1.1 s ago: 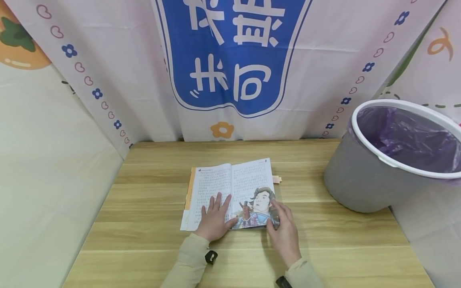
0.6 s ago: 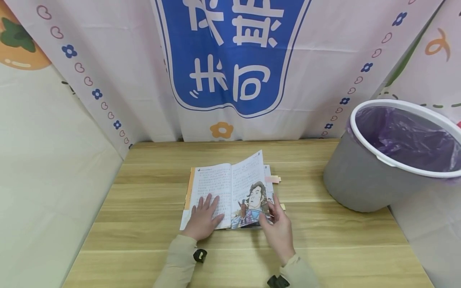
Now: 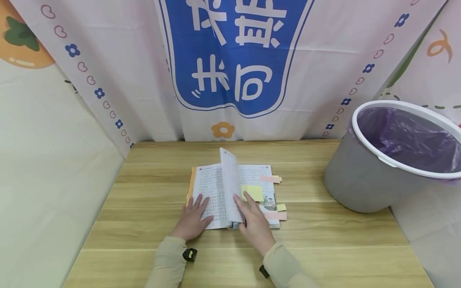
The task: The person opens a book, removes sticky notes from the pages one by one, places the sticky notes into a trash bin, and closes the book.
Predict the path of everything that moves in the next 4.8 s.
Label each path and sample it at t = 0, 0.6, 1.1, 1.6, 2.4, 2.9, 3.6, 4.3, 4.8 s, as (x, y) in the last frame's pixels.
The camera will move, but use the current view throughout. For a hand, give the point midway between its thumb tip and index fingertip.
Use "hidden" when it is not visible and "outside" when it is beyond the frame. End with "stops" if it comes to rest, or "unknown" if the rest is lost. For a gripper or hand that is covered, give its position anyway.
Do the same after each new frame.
left hand: (204, 207) (188, 205) (186, 199) (201, 198) (210, 200) (228, 202) (234, 207) unknown
right hand: (231, 208) (215, 215) (210, 220) unknown

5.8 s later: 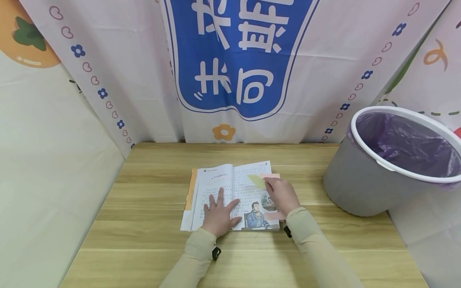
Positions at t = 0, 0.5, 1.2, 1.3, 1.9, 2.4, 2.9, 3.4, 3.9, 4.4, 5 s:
yellow square sticky note: (257, 182) (270, 177) (316, 156) (329, 151) (394, 138) (394, 140) (380, 155) stops
right hand: (257, 182) (273, 176) (321, 158) (334, 153) (404, 138) (402, 141) (399, 142) (397, 140) (344, 172) (294, 209) (276, 219)

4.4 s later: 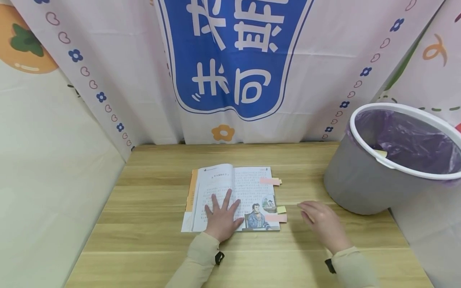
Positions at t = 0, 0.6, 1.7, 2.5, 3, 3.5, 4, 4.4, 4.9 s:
pink sticky note strip: (275, 218) (274, 218) (272, 218) (272, 217) (272, 216) (274, 207) (308, 178) (365, 147) (397, 131)
left hand: (235, 209) (240, 211) (242, 216) (244, 219) stops
right hand: (294, 209) (276, 219) (270, 218) (270, 216) (271, 217) (278, 208) (311, 181) (371, 152) (405, 136)

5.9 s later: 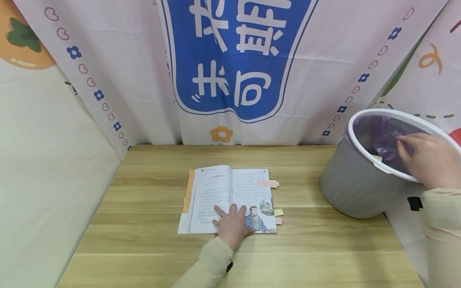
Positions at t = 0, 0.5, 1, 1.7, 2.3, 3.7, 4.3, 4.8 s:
pink sticky note strip: (267, 184) (267, 184) (267, 184) (267, 184) (265, 183) (265, 182) (266, 180) (272, 170)
right hand: (394, 142) (378, 137) (322, 165) (272, 194) (264, 186) (261, 184) (262, 181) (272, 170)

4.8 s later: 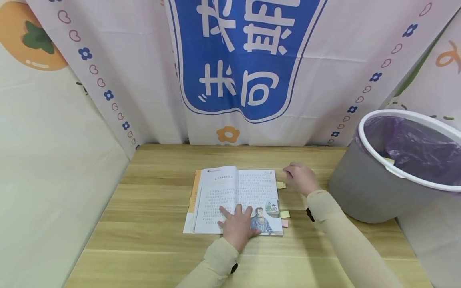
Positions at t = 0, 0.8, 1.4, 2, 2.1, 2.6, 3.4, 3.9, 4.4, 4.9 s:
pink sticky note strip: (279, 171) (350, 135) (412, 136) (400, 162) hidden hidden hidden hidden hidden hidden
right hand: (278, 172) (349, 140) (415, 139) (413, 145) (411, 145) (416, 136) (303, 199) (277, 224) (268, 224) (267, 223)

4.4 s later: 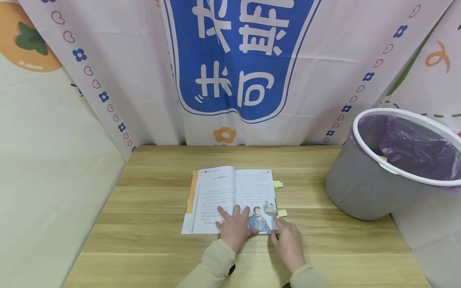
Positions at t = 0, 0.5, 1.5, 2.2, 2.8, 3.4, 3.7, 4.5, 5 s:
left hand: (247, 220) (246, 219) (213, 204) (213, 205) (205, 205) (182, 190) (201, 193) (215, 196) (218, 198)
right hand: (266, 223) (265, 222) (257, 206) (243, 210) (226, 214) (212, 221) (210, 224) (211, 229) (221, 227)

